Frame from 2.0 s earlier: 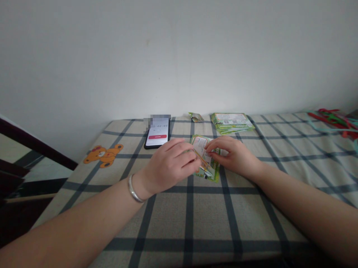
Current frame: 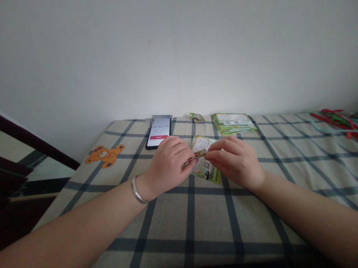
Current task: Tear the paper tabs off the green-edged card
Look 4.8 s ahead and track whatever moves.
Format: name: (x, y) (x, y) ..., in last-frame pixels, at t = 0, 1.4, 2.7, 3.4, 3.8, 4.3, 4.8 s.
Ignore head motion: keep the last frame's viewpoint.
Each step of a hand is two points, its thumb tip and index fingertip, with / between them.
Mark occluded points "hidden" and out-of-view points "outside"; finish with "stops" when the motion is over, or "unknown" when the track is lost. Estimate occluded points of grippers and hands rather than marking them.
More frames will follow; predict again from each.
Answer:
left hand: (195, 158)/(191, 162) (200, 162)/(198, 164) (194, 158)/(195, 151) (194, 158)/(189, 159) (192, 156)/(187, 160) (191, 156)/(187, 160) (200, 165)/(195, 157)
right hand: (210, 159)/(206, 158) (205, 161)/(204, 162) (210, 156)/(211, 158) (210, 153)/(209, 154) (214, 145)/(212, 146) (207, 155)/(205, 152) (203, 160)/(198, 153)

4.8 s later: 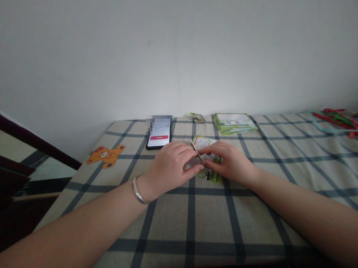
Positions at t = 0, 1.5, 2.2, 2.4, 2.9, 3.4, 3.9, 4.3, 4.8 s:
left hand: (201, 167)/(196, 159) (196, 161)/(196, 158) (195, 159)/(194, 157) (195, 160)/(195, 157) stops
right hand: (204, 161)/(199, 155) (210, 158)/(207, 159) (210, 159)/(208, 157) (210, 159)/(207, 156) (208, 158)/(205, 157) (208, 158)/(208, 159) (207, 159)/(207, 159) (209, 157)/(209, 159) (207, 159)/(205, 157)

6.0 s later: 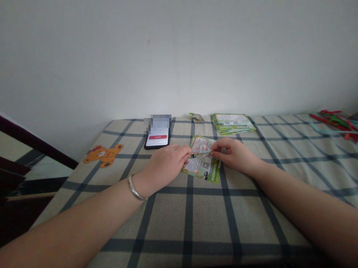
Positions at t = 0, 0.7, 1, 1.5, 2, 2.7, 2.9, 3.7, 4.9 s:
left hand: (187, 155)/(188, 158) (192, 159)/(190, 159) (193, 157)/(193, 158) (194, 157)/(192, 160) (195, 159)/(193, 160) (195, 156)/(194, 160) (196, 157)/(196, 158) (195, 157)/(196, 161) (192, 155)/(194, 155)
right hand: (212, 153)/(211, 157) (205, 157)/(204, 160) (204, 156)/(204, 157) (201, 158)/(201, 159) (203, 154)/(202, 159) (205, 156)/(205, 158) (205, 155)/(205, 158) (205, 159)/(204, 160) (205, 153)/(205, 156)

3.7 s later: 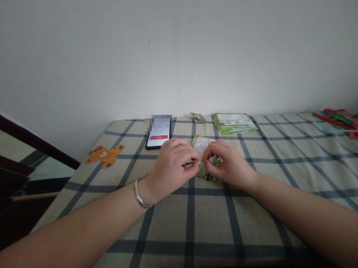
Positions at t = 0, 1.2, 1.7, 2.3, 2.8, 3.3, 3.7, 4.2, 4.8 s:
folded green-edged printed paper: (198, 162) (198, 156) (200, 155) (195, 155) (196, 160) (199, 159) stops
left hand: (197, 160)/(198, 164) (194, 157)/(196, 158) (193, 159)/(198, 153) (186, 155)/(194, 151) (189, 156)/(194, 154) (196, 160)/(197, 159) (195, 159)/(192, 162) stops
right hand: (208, 162)/(207, 163) (208, 156)/(208, 159) (211, 150)/(211, 152) (209, 155)/(207, 154) (207, 165)/(201, 160) (207, 160)/(206, 161) (207, 158)/(207, 159) (206, 159)/(204, 161) (205, 161)/(203, 162)

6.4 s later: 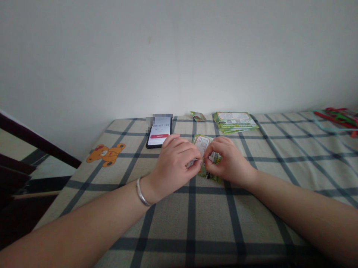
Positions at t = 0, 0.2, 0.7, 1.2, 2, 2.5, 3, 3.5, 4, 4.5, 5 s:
folded green-edged printed paper: (200, 159) (200, 159) (201, 159) (202, 159) (203, 148) (203, 148) (203, 149) (202, 149) (203, 148) (202, 148) (204, 150)
left hand: (199, 158)/(198, 162) (199, 157)/(198, 162) (198, 156)/(198, 161) (199, 158)/(198, 163) (192, 148)/(198, 143) (193, 148)/(201, 142) (198, 153)/(200, 144) (203, 158)/(201, 139) (201, 158)/(202, 141) (202, 159)/(202, 141) (203, 160)/(205, 143)
right hand: (207, 160)/(207, 161) (208, 160)/(208, 161) (210, 159)/(206, 159) (209, 160)/(208, 161) (214, 149)/(216, 148) (208, 154)/(209, 153) stops

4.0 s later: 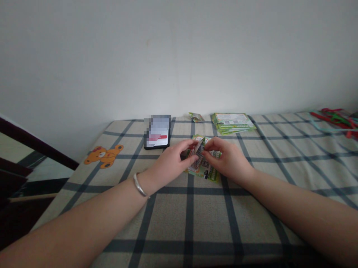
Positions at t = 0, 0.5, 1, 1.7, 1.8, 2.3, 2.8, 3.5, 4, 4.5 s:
folded green-edged printed paper: (199, 148) (198, 149) (200, 151) (199, 156) (199, 156) (199, 159) (198, 161) (197, 163) (196, 164) (194, 163)
left hand: (197, 158)/(198, 142) (198, 159)/(198, 141) (199, 160)/(201, 144) (194, 156)/(200, 145) (194, 155)/(200, 145) (193, 157)/(200, 149) (191, 160)/(200, 155) (189, 162)/(199, 160) (190, 163)/(199, 162) (188, 163)/(192, 161)
right hand: (205, 153)/(206, 153) (203, 153)/(207, 153) (203, 153)/(206, 154) (205, 154)/(204, 152) (205, 153)/(204, 151) (207, 155)/(204, 155) (207, 159)/(202, 159) (205, 165)/(201, 167) stops

